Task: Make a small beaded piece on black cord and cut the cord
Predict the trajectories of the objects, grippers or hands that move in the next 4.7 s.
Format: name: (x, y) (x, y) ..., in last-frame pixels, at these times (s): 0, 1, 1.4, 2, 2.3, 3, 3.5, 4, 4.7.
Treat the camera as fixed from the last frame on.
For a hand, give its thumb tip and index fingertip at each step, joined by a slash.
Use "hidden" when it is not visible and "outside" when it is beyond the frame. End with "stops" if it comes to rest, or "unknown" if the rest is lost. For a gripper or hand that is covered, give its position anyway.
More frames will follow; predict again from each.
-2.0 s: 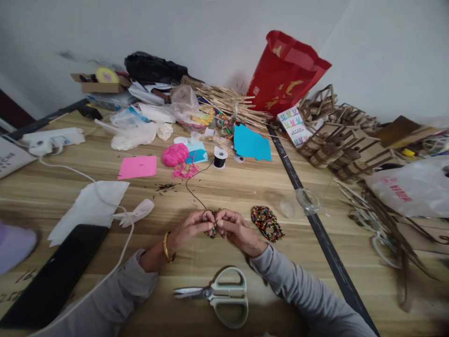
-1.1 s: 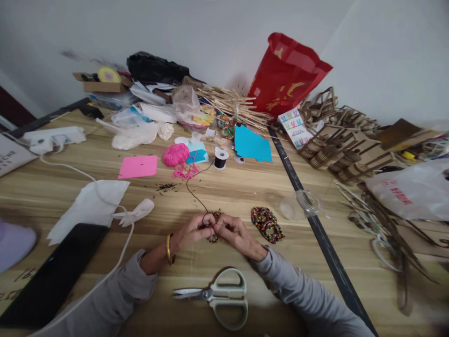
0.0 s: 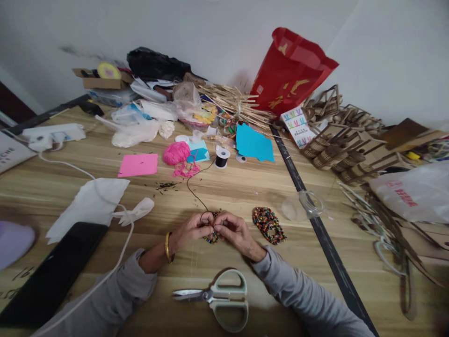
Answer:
left hand: (217, 231)/(213, 231) (218, 232)/(216, 226) (216, 227)/(215, 222) (217, 222)/(216, 226) (214, 222)/(210, 229) (215, 231)/(213, 231) (215, 224)/(213, 227) (214, 222)/(215, 226) (218, 226)/(214, 226)
right hand: (216, 228)/(216, 229) (221, 220)/(220, 224) (223, 218)/(222, 222) (221, 221)/(220, 224) (221, 230)/(218, 229) stops

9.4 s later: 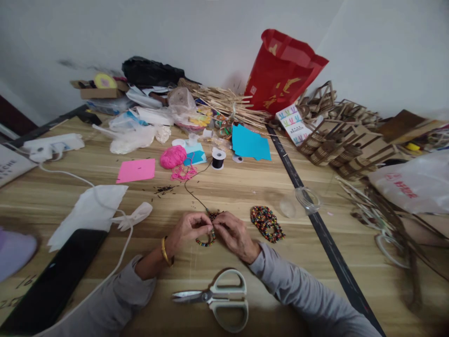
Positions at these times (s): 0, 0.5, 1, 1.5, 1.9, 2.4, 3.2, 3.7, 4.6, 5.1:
right hand: (217, 227)/(212, 227) (215, 225)/(213, 225) (216, 224)/(214, 226) (215, 224)/(215, 225) (221, 217)/(220, 213) (214, 226)/(212, 225) (214, 227)/(213, 224) (214, 224)/(216, 225) (215, 224)/(213, 226) (215, 225)/(212, 226)

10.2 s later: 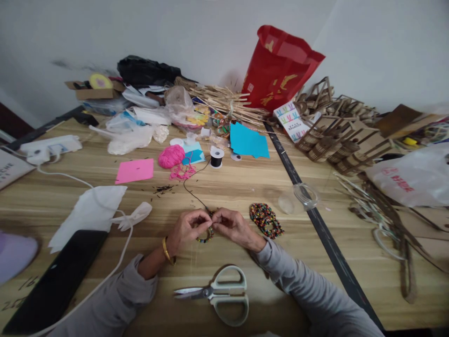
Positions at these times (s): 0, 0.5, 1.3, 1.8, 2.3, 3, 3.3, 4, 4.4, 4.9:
multicolored beaded piece on black cord: (206, 235) (210, 231) (210, 229) (210, 227) stops
left hand: (212, 223)/(210, 226) (212, 223)/(213, 226) (210, 222)/(212, 226) (208, 224)/(212, 226) (208, 221)/(211, 223) (204, 217)/(207, 221) (208, 216)/(207, 219) (211, 218)/(208, 220) (210, 215)/(210, 222) (213, 221)/(211, 228)
right hand: (212, 227)/(213, 226) (214, 226)/(214, 226) (214, 225)/(214, 226) (214, 224)/(214, 226) (214, 224)/(213, 226) (217, 221)/(216, 223) (217, 219)/(218, 221) (216, 222)/(215, 224) stops

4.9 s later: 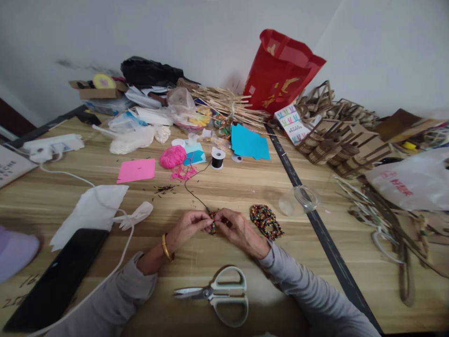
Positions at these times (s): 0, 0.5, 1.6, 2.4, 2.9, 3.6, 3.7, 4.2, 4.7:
right hand: (217, 223)/(215, 225) (219, 226)/(220, 233) (218, 218)/(217, 225) (213, 227)/(217, 235) (214, 225)/(217, 233) (214, 224)/(217, 231) (214, 225)/(216, 232) (212, 230)/(217, 236) (214, 224)/(216, 233)

